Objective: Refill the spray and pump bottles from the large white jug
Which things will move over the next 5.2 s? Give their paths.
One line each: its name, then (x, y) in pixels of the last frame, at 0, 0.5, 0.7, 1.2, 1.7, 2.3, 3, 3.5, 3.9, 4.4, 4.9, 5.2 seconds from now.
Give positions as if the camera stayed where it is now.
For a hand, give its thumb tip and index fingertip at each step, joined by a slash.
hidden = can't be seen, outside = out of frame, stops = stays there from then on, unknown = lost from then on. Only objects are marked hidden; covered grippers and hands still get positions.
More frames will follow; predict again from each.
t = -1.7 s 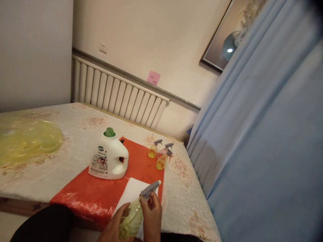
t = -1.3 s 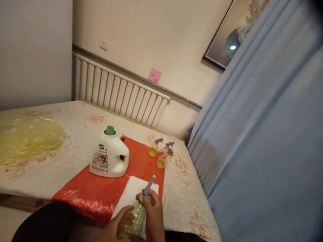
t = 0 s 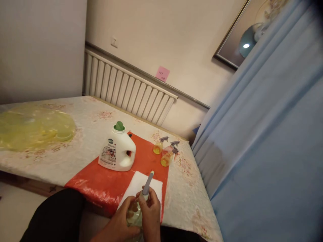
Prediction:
gray trigger spray head with tube: (148, 184) (146, 185) (146, 186) (145, 185) (147, 185) (148, 185) (149, 186) (149, 186) (151, 185) (151, 185) (151, 185) (155, 184)
right hand: (140, 195)/(140, 190) (138, 196)/(139, 190) (138, 197)/(139, 191) (137, 198)/(138, 192) (139, 199)/(139, 192) (140, 198)/(140, 192) (141, 196)/(141, 193) (142, 196)/(142, 192) (143, 194)/(144, 191) (144, 194)/(145, 190) (145, 193)/(144, 193) (151, 189)/(149, 187)

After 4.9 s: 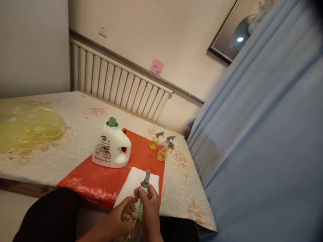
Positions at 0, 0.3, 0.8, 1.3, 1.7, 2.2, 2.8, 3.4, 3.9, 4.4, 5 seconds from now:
clear yellow spray bottle body: (132, 213) (131, 213) (127, 208) (123, 205) (116, 200) (109, 200) (106, 192) (124, 175) (122, 175) (120, 175) (119, 169)
gray trigger spray head with tube: (146, 180) (151, 179) (170, 168) (177, 171) (164, 162) (156, 162) (148, 161) hidden hidden (135, 160) (135, 160)
large white jug with green spout: (112, 147) (112, 147) (112, 147) (112, 147) (112, 147) (112, 147) (112, 147) (112, 147) (107, 148) (97, 139) (139, 138)
left hand: (135, 225)/(141, 203) (130, 227)/(138, 204) (124, 219)/(130, 195) (123, 215)/(126, 193) (118, 208)/(118, 188) (113, 205)/(112, 187) (109, 196)/(107, 180) (118, 184)/(129, 165) unknown
right hand: (141, 188)/(140, 188) (147, 184)/(145, 182) (163, 174)/(164, 169) (173, 172)/(172, 171) (159, 165)/(160, 165) unknown

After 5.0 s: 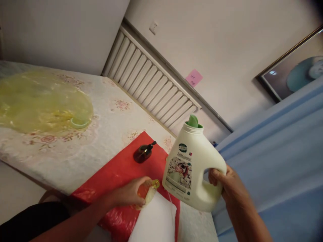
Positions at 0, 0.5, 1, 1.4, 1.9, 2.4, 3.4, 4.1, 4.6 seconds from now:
clear yellow spray bottle body: (147, 192) (146, 181) (147, 183) (147, 183) (147, 183) (146, 183) hidden (147, 183) (147, 183)
large white jug with green spout: (193, 169) (200, 222) (200, 226) (198, 226) (198, 223) (199, 222) stops
left hand: (142, 204)/(152, 181) (146, 191)/(151, 171) (147, 192)/(152, 173) (148, 193)/(153, 175) stops
right hand: (210, 170)/(214, 177) (207, 210)/(208, 210) (203, 216)/(198, 199) (200, 214)/(194, 198) (197, 212)/(194, 196) (197, 208)/(193, 195) (200, 206)/(194, 192) stops

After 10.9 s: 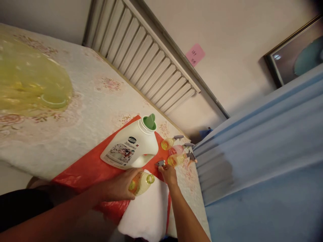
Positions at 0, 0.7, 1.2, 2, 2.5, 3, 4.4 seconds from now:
gray trigger spray head with tube: (161, 164) (186, 153) (195, 153) (162, 175) (162, 176) stops
right hand: (160, 167)/(162, 169) (183, 160)/(182, 160) (188, 163)/(190, 158) (152, 183)/(153, 175) (151, 184)/(152, 175) (150, 184)/(151, 176) (148, 181)/(153, 176)

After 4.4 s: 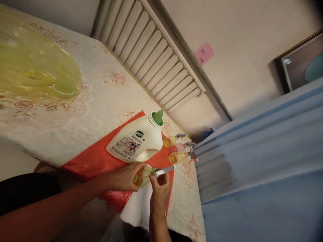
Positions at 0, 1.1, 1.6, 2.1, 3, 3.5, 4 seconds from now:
clear yellow spray bottle body: (142, 177) hidden (145, 176) (159, 174) (172, 142) stops
gray trigger spray head with tube: (163, 172) (162, 172) (166, 174) (187, 170) (187, 141) (184, 142) (184, 142)
right hand: (152, 174)/(156, 170) (152, 172)/(155, 167) (144, 183)/(154, 168) (159, 177)/(165, 169) (170, 144)/(173, 146) (169, 145)/(175, 146) unknown

